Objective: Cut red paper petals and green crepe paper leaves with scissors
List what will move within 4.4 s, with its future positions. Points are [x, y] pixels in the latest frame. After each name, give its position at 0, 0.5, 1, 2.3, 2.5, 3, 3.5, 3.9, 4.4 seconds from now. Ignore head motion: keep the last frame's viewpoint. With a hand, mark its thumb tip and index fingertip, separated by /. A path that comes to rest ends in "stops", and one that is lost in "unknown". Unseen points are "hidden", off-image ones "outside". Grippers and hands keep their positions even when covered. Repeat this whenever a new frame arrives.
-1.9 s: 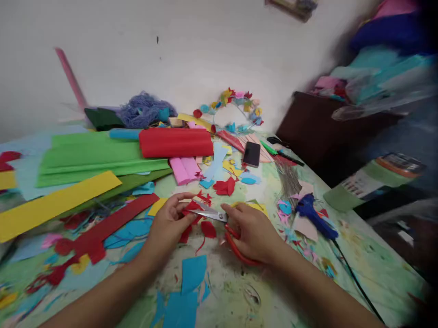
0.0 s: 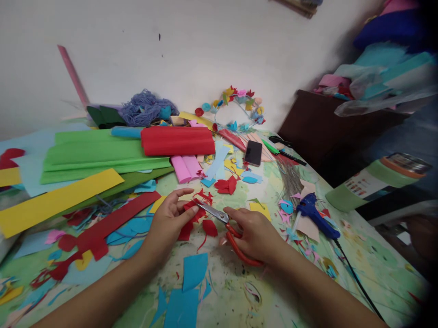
small red paper petal piece: [192, 210] [190, 207] [189, 204] [192, 207] [191, 208] [192, 207] [192, 206] [190, 200] [187, 203]
left hand: [202, 205]/[193, 191] [200, 204]/[192, 188] [198, 202]/[191, 189] [202, 204]/[198, 204] [202, 206]/[198, 205] [200, 207]/[197, 206] [201, 208]/[195, 205] [203, 205]/[196, 196] [199, 205]/[192, 197]
right hand: [221, 238]/[223, 218] [221, 237]/[222, 217] [221, 236]/[222, 216] [221, 240]/[223, 219] [221, 240]/[223, 220] [224, 237]/[231, 229] [220, 240]/[229, 228] [222, 235]/[224, 216] [223, 237]/[223, 215]

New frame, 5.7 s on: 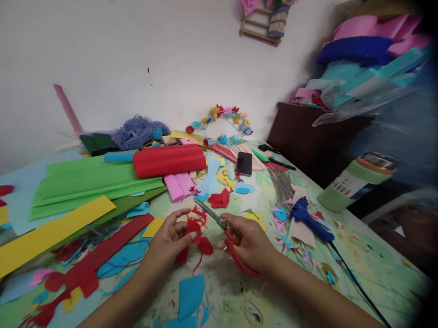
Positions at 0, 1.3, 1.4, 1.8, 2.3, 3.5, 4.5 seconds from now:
scissors with red and yellow handles: [227, 228] [224, 237] [226, 233] [226, 232] [225, 235] stops
small red paper petal piece: [192, 229] [198, 238] [193, 229] [189, 228] [189, 228] [184, 225] [189, 229]
left hand: [201, 233]/[191, 211] [207, 239]/[195, 216] [201, 231]/[189, 212] [197, 226]/[185, 209] [196, 230]/[186, 208] [195, 224]/[181, 204] [197, 228]/[185, 205]
right hand: [216, 246]/[217, 219] [217, 254]/[215, 228] [220, 248]/[220, 221] [220, 253]/[221, 223] [221, 255]/[218, 228] [220, 254]/[218, 231] [218, 258]/[216, 231]

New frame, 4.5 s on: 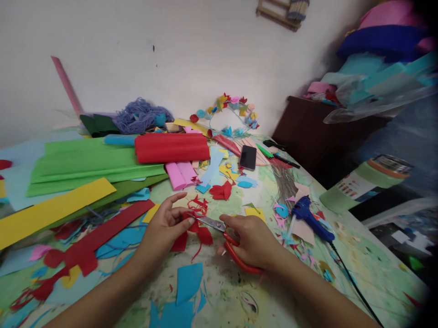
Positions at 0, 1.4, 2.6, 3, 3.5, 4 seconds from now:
left hand: [199, 218]/[186, 194] [195, 214]/[184, 194] [195, 217]/[183, 196] [195, 217]/[185, 196] [195, 214]/[184, 194] [193, 211]/[182, 192]

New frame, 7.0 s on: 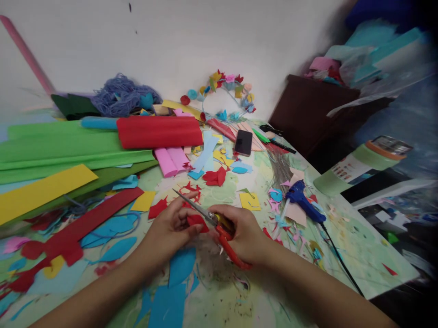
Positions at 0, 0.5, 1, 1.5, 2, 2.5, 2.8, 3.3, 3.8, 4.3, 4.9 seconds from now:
scissors with red and yellow handles: [216, 222] [219, 211] [218, 213] [218, 213] [218, 213] [219, 213] [219, 213] [219, 213] [219, 213] [219, 213] [222, 208]
small red paper petal piece: [196, 222] [180, 205] stops
left hand: [206, 223]/[197, 194] [192, 204]/[179, 183] [190, 207]/[179, 185] [192, 207]/[181, 185] [192, 205]/[180, 183] [188, 202]/[177, 181] [188, 200]/[176, 179] [183, 196]/[171, 176] [187, 201]/[176, 179] [185, 201]/[176, 178] [184, 197]/[174, 178]
right hand: [208, 234]/[204, 215] [211, 231]/[214, 204] [209, 233]/[214, 208] [209, 231]/[214, 208] [210, 231]/[215, 213] [211, 229]/[215, 211] [211, 228]/[214, 210] [212, 227]/[215, 209] [211, 229]/[215, 208] [212, 228]/[214, 209] [214, 220]/[218, 206]

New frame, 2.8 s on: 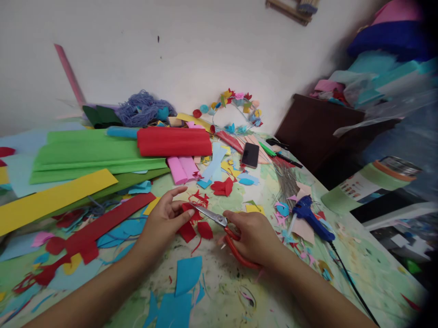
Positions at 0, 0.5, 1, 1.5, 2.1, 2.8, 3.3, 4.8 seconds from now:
scissors with red and yellow handles: [227, 223] [227, 223] [226, 223] [226, 223] [229, 219] [234, 209] stops
small red paper petal piece: [190, 211] [190, 211] [191, 215] [191, 215] [191, 213] [191, 208] [190, 215] [204, 224]
left hand: [199, 209]/[188, 188] [195, 204]/[184, 184] [198, 209]/[188, 187] [197, 209]/[188, 186] [195, 206]/[186, 187] [184, 200]/[186, 185] [188, 221]/[188, 224] [205, 221]/[200, 216]
right hand: [219, 238]/[221, 220] [219, 237]/[222, 219] [218, 239]/[222, 218] [219, 238]/[221, 219] [222, 231]/[225, 216] [228, 221]/[232, 203] [233, 218]/[232, 196] [206, 239]/[202, 235]

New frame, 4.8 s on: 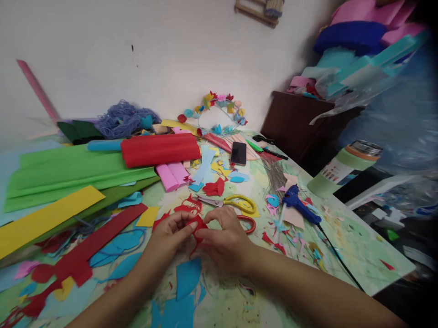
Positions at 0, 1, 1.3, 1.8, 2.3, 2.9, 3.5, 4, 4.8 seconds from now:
small red paper petal piece: [198, 226] [200, 227] [199, 225] [207, 232] stops
left hand: [199, 223]/[194, 219] [202, 224]/[200, 213] [204, 231]/[203, 218] [203, 239]/[209, 244] [203, 237]/[206, 243] [204, 231]/[203, 234] [203, 229]/[200, 232] [202, 227]/[197, 230] [205, 230]/[201, 233]
right hand: [202, 240]/[197, 237] [205, 228]/[207, 233] [207, 227]/[206, 231] [209, 228]/[208, 224] [210, 226]/[208, 229] [209, 228]/[209, 229] [207, 230]/[207, 231] [207, 231]/[208, 220] [206, 230]/[209, 232]

